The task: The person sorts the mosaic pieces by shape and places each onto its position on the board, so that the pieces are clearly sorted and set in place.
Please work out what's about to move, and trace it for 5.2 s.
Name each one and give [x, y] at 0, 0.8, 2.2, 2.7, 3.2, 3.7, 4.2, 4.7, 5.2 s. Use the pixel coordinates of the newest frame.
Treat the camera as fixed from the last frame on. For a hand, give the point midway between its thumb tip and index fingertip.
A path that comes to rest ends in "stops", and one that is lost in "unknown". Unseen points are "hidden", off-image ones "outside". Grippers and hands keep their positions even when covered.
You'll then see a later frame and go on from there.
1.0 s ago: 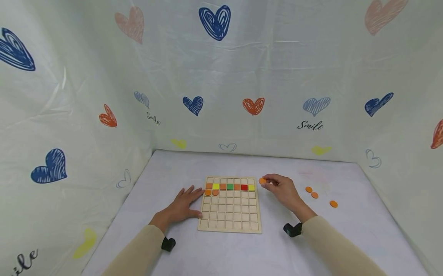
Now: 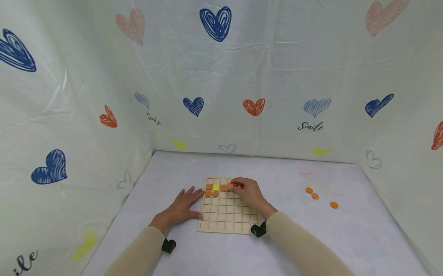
orange round mosaic piece: [230, 186] [223, 193] stops
right hand: [228, 188] [221, 195] [221, 195] [229, 191] [254, 186] [286, 187] [319, 196] [319, 199] [310, 201]

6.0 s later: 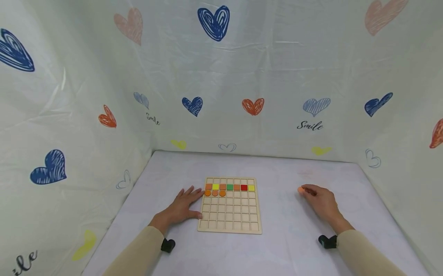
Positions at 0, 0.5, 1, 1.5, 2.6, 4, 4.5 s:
pale orange round mosaic piece: [301, 190] [289, 182] [277, 179] [264, 178] [239, 184] [230, 193] [230, 193]
right hand: [301, 191] [289, 184] [277, 180] [263, 180] [236, 186] [227, 195] [230, 194]

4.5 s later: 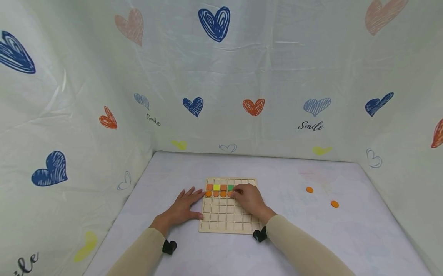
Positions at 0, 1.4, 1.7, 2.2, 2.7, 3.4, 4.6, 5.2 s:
orange round mosaic piece: [309, 189] [309, 189] [309, 189] [310, 190] [309, 190] [303, 182] [282, 179] [269, 180]
right hand: [231, 194] [302, 186] [312, 191] [313, 193] [311, 192] [304, 184] [281, 180] [269, 182]

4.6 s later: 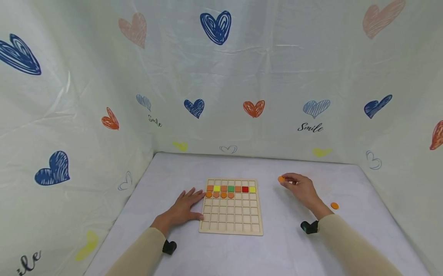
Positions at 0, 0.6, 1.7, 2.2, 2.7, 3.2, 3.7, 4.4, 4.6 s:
orange round mosaic piece: [282, 179] [269, 180] [252, 184] [246, 187] [240, 190] [239, 194] stops
right hand: [281, 181] [269, 183] [251, 187] [244, 190] [238, 193] [237, 197] stops

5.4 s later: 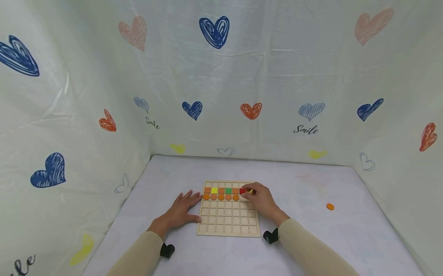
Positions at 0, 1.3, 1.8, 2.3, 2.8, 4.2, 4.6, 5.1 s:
orange round mosaic piece: [330, 206] [330, 206] [330, 206] [330, 206] [328, 205] [284, 185] [273, 185] [261, 185]
right hand: [241, 194] [322, 194] [332, 205] [332, 207] [329, 206] [282, 188] [272, 186] [259, 187]

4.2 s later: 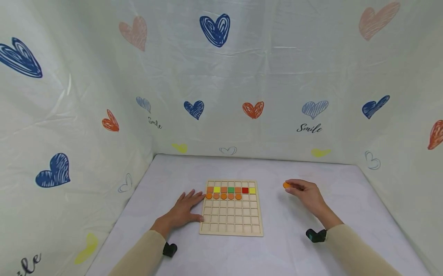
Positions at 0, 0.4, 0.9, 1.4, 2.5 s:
orange round mosaic piece: [287, 185] [276, 184] [263, 184] [255, 186] [246, 196]
right hand: [285, 187] [274, 185] [261, 186] [253, 189] [244, 200]

